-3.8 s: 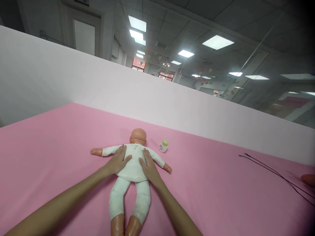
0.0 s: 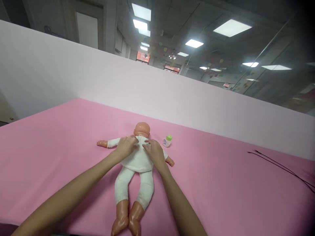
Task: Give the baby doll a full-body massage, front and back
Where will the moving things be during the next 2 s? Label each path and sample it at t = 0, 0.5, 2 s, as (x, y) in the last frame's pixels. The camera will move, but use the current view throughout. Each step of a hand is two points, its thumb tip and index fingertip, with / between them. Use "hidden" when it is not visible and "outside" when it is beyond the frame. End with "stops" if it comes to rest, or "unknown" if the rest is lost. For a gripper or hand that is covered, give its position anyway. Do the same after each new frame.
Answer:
left hand: (134, 147)/(135, 148) (134, 145)/(135, 148) (139, 129)/(133, 125)
right hand: (143, 147)/(143, 145) (144, 149)/(142, 148) (156, 149)/(146, 153)

